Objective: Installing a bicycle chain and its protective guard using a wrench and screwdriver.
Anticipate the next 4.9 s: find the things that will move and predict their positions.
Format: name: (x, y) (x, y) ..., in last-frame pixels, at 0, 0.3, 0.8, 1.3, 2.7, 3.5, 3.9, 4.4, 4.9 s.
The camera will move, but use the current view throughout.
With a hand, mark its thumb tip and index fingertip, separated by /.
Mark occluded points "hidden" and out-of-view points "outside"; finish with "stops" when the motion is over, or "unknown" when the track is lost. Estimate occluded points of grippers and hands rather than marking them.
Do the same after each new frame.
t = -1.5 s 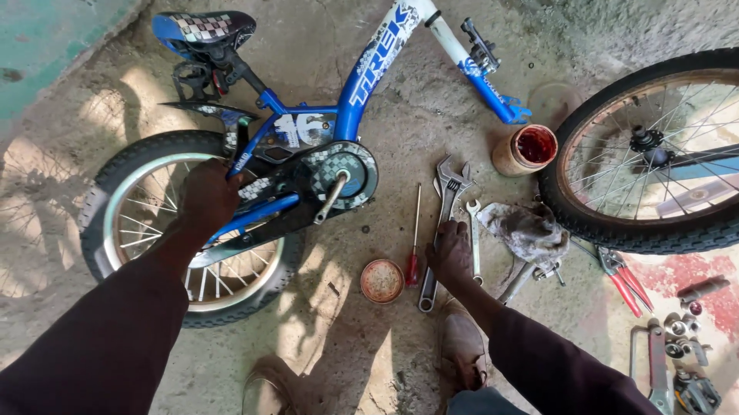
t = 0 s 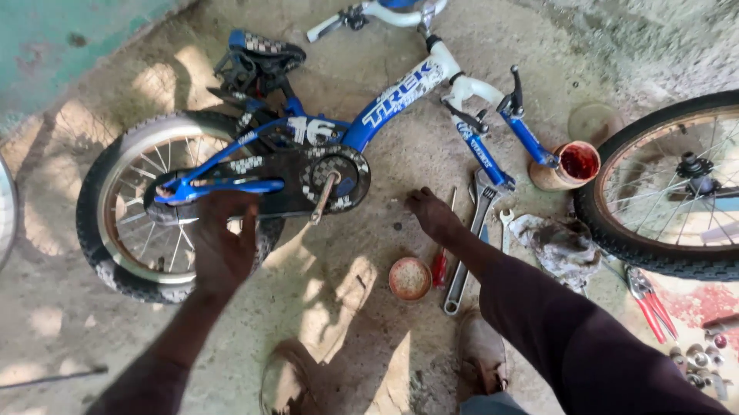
round red jar lid: (410, 278) (410, 278) (410, 278) (399, 304) (385, 324) (385, 324) (393, 285) (424, 151) (424, 151)
large adjustable wrench: (472, 236) (472, 236) (472, 236) (472, 236) (472, 236) (472, 236) (472, 236) (472, 236) (496, 247)
small dark bolts and nuts: hidden (357, 298) (377, 261) (367, 284) (372, 289) (355, 285) (353, 284) (359, 294) (359, 289)
left hand: (256, 205)/(255, 199) (360, 288)/(366, 284) (373, 243)/(386, 247) (363, 263)/(373, 273) (365, 268)/(380, 276) (351, 268)/(360, 272) (349, 266)/(356, 276) (358, 274)/(366, 287) (358, 275)/(363, 287)
right hand: (414, 209)/(410, 207) (427, 216)/(424, 216) (397, 246)/(394, 235) (420, 295)/(416, 288) (387, 288)/(387, 280) (361, 279)/(367, 272) (410, 270)/(411, 268) (475, 219)/(492, 209) (490, 228)/(511, 214)

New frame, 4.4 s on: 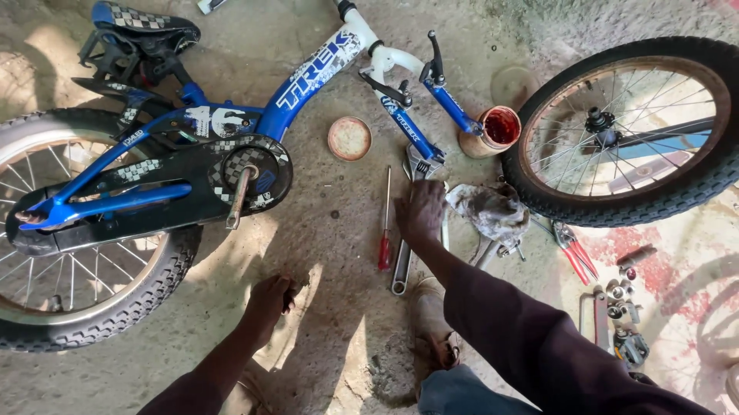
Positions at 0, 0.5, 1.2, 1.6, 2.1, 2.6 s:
large adjustable wrench: (405, 244) (419, 227) (464, 209) stops
blue-handled flat wrench: (414, 220) (414, 220) (414, 220) (417, 196) (429, 178) (418, 178)
left hand: (285, 277)/(295, 289) (285, 277)/(293, 290) (287, 281)/(295, 289) (290, 283)/(299, 291) (242, 248)/(251, 267) (122, 229)/(149, 253)
right hand: (398, 201)/(413, 189) (415, 207)/(432, 191) (450, 192)/(456, 187) (418, 220)/(433, 209) (398, 220)/(402, 221) (362, 233)/(378, 223)

